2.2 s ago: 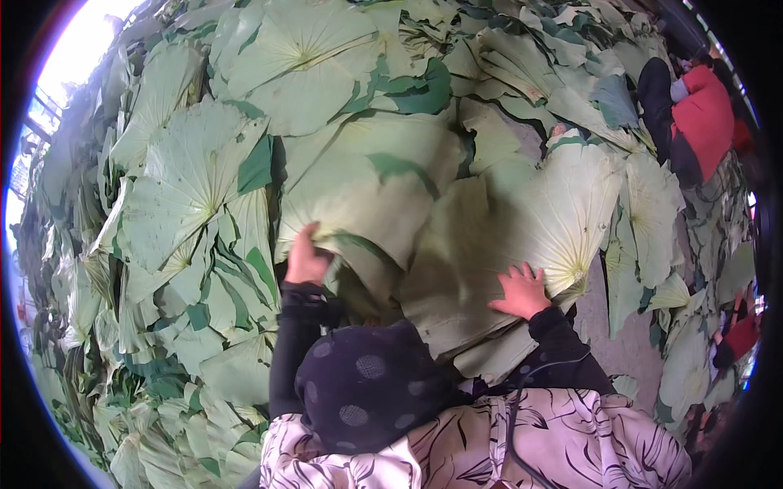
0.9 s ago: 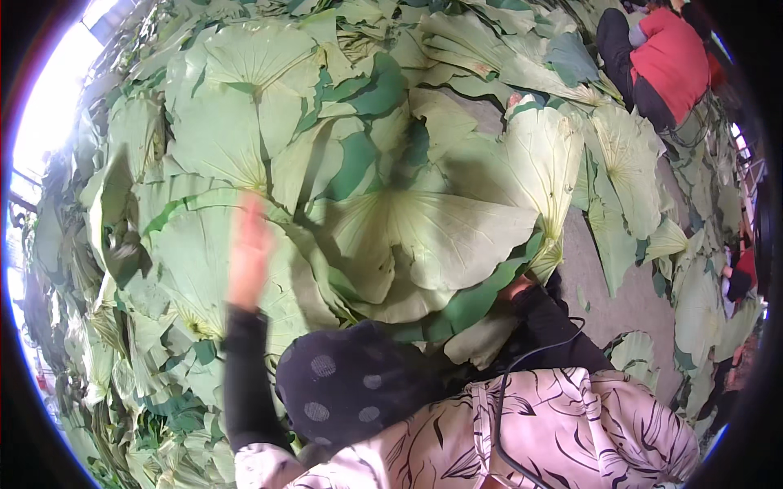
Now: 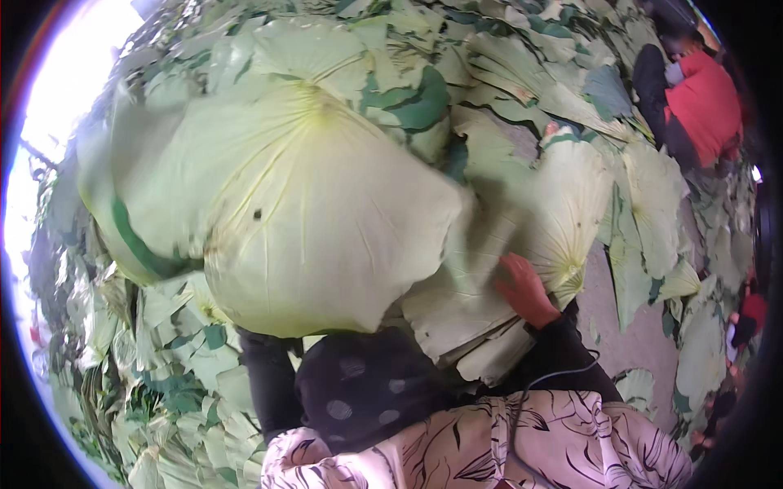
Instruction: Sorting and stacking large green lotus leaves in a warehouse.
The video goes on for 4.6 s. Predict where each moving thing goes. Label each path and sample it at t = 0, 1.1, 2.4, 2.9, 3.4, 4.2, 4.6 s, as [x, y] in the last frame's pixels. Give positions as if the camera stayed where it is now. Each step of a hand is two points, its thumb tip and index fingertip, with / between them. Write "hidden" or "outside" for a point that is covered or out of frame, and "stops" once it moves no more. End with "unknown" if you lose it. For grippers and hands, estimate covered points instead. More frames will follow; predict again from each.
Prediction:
pale green lotus leaf: [477, 257] [567, 218] stops
pale lotus leaf with dark spots: [324, 214] [345, 248] [422, 231] [447, 234] [465, 236] [487, 240] [477, 247]
ribbed green lotus leaf: [159, 183] [257, 268] [257, 268] [257, 268] [257, 268] [319, 252] [341, 250]
left hand: [276, 272]/[279, 260] [341, 283]/[337, 272] [396, 312]/[408, 289] [334, 298]/[334, 281] [283, 268]/[260, 250] [303, 263]/[290, 248] [293, 254]/[280, 247]
right hand: [496, 285]/[500, 257] [424, 289]/[418, 272] [415, 288]/[424, 259] [459, 261]/[456, 247] [520, 266]/[504, 249] [530, 249]/[540, 243] [499, 263]/[515, 236]

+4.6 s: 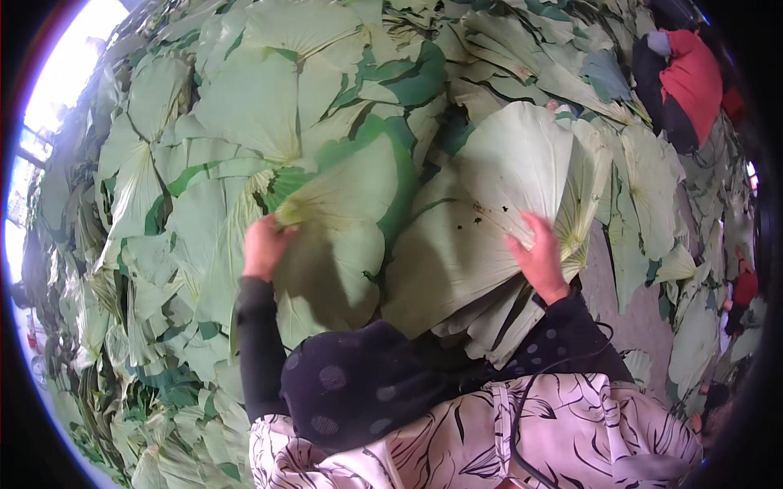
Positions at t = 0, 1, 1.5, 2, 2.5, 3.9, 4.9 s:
pale lotus leaf with dark spots: [489, 220] [532, 175] [532, 175] [532, 175] hidden hidden hidden
ribbed green lotus leaf: [343, 226] [419, 251] [438, 236] [451, 301] [652, 134] [641, 240] [641, 240]
pale folded lotus leaf: [208, 238] [208, 238] [280, 231] [445, 196] [527, 197] stops
bright green lotus leaf: hidden hidden [259, 236] [259, 236] [259, 236] [443, 219] [682, 143]
large folded lotus leaf: hidden hidden hidden hidden hidden [262, 257] [421, 194]
left hand: [291, 232]/[278, 225] [303, 275]/[285, 268] [297, 276]/[277, 267] [415, 275]/[433, 261] [319, 253]/[297, 254] [266, 324]/[249, 314] [422, 284]/[430, 253]
right hand: [507, 239]/[522, 212] [463, 248]/[460, 245] [457, 249]/[456, 249] [465, 256]/[463, 241] [691, 207]/[700, 197] [481, 256]/[479, 229] [707, 204]/[702, 203]

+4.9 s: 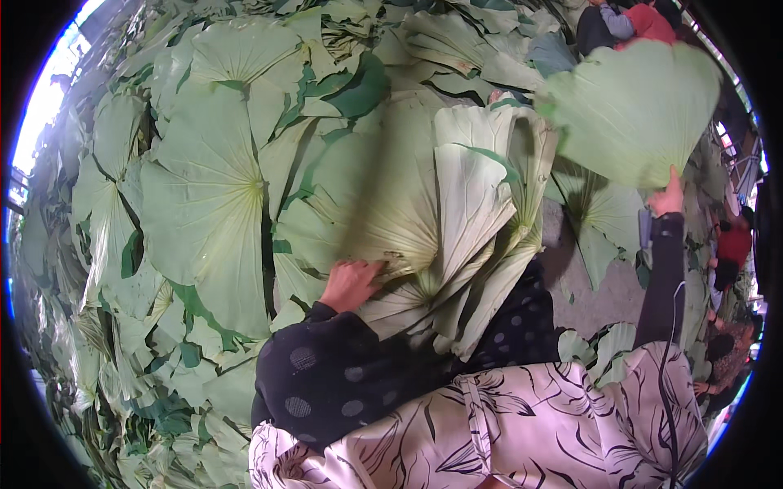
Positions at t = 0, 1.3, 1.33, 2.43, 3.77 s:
bright green lotus leaf: [630, 110] [568, 159] stops
large folded lotus leaf: [367, 202] [419, 218] [417, 222] hidden hidden
broad veined lotus leaf: [208, 202] [208, 202] [208, 202] [400, 222] hidden
lotus leaf with dark green patch: hidden hidden hidden [233, 220] [415, 230]
left hand: [380, 288]/[384, 257] [310, 288]/[295, 267] [291, 268]/[269, 247] [227, 280]/[224, 276] [304, 301]/[308, 297]
right hand: [667, 167]/[662, 166] [453, 250]/[448, 215] [443, 269]/[435, 235] [476, 217]/[500, 193] [468, 225]/[479, 209]

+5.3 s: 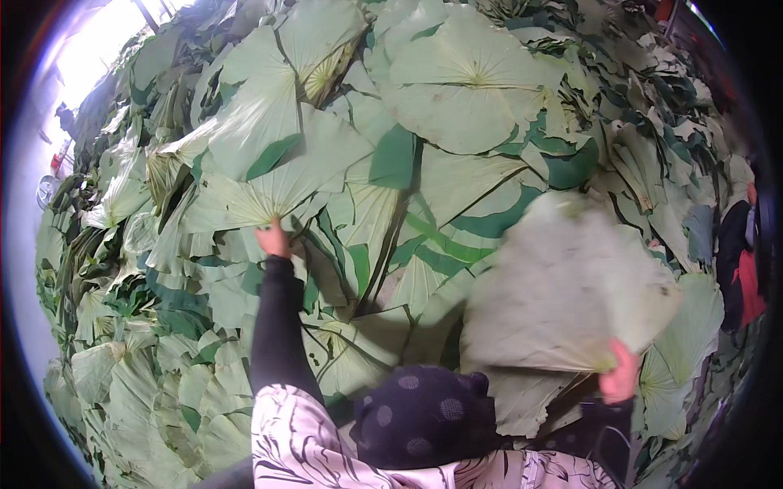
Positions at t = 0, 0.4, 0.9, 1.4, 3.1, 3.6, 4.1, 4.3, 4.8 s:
speckled lotus leaf: [569, 287] [705, 358] [705, 358] [705, 358] [705, 358] [705, 358] [705, 358] [705, 358] hidden
fan-shaped pale lotus leaf: [275, 177] [283, 183] [440, 254] [548, 257] [605, 305] stops
lotus leaf with dark folded edge: hidden hidden hidden hidden [483, 274] [542, 258] [573, 205] [651, 166] [718, 253]
left hand: [278, 215]/[271, 216] [287, 210]/[281, 212] [407, 286]/[418, 274] [459, 302]/[470, 295] [436, 339]/[456, 318] [438, 333]/[444, 307] [433, 327]/[439, 319] [430, 335]/[435, 329] [393, 283]/[387, 270]
right hand: [614, 349]/[615, 336] [691, 341]/[686, 335] [540, 370]/[536, 360] [518, 326]/[510, 320] [516, 316]/[514, 312] [557, 303]/[571, 282] [653, 281]/[646, 270] [681, 279]/[672, 265] [721, 338]/[715, 331]

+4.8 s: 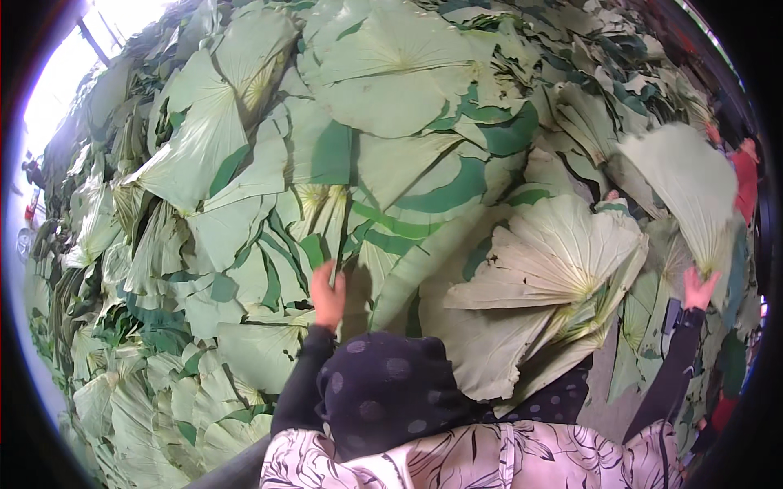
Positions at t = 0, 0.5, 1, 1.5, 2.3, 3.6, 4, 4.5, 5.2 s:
lotus leaf with dark folded edge: [685, 189] [685, 280] [685, 280] [685, 280] [685, 280] hidden hidden hidden hidden
pale green lotus leaf: hidden hidden hidden [324, 167] [410, 233] [574, 283] stops
pale ribbed lotus leaf: hidden hidden hidden hidden [323, 221] [462, 219] [479, 265] [520, 346] [520, 346]
blemished green lotus leaf: hidden hidden hidden hidden hidden [341, 239] [357, 232] [458, 265] [473, 241]
left hand: [347, 273]/[339, 262] [354, 231]/[323, 188] [309, 227]/[295, 198] [270, 244]/[269, 228] [421, 298]/[422, 291] [469, 310]/[475, 305] [323, 235]/[301, 232] [459, 306]/[468, 289] [447, 304]/[449, 271]
right hand: [706, 274]/[698, 268] [649, 305]/[649, 297] [654, 306]/[654, 296] [598, 302]/[595, 295] [471, 292]/[456, 290] [487, 272]/[487, 268] [508, 286]/[509, 276] [514, 280]/[497, 274] [485, 288]/[489, 265]

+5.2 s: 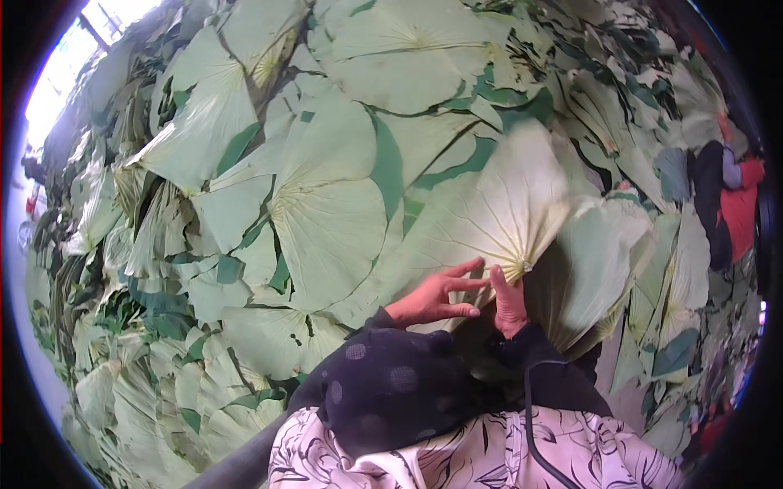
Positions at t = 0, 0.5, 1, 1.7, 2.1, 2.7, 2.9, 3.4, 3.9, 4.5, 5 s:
blemished green lotus leaf: [489, 220] [485, 245] hidden hidden hidden hidden hidden hidden hidden hidden hidden
round pale lotus leaf: [328, 232] [386, 162] [620, 204] [656, 209] [654, 209] [658, 220] [655, 226] [649, 229] [651, 234] [671, 241] [639, 260]
folded green lotus leaf: hidden hidden [483, 201] [457, 206] [511, 264] [511, 264] [511, 264] [511, 264] hidden hidden hidden
smooth green lotus leaf: hidden [326, 213] [326, 213] [326, 213] [341, 209] [445, 218] [447, 216] [442, 221] [498, 248] [552, 186] hidden
left hand: [459, 284]/[461, 251] [372, 240]/[376, 223] [448, 272]/[453, 255] [408, 271]/[413, 257] [290, 237]/[277, 237] [414, 289]/[425, 270] [382, 267]/[391, 245] [460, 297]/[474, 266] [408, 241]/[409, 221] [480, 121]/[490, 117] [576, 295]/[585, 288]
right hand: [497, 269]/[501, 246] [503, 278]/[509, 264] [646, 275]/[653, 264] [679, 288]/[693, 272] [677, 291]/[689, 279] [684, 290]/[691, 281] [679, 294]/[686, 285] [674, 294]/[689, 283] [646, 296]/[659, 278] [634, 287]/[645, 264] [611, 287]/[615, 271]

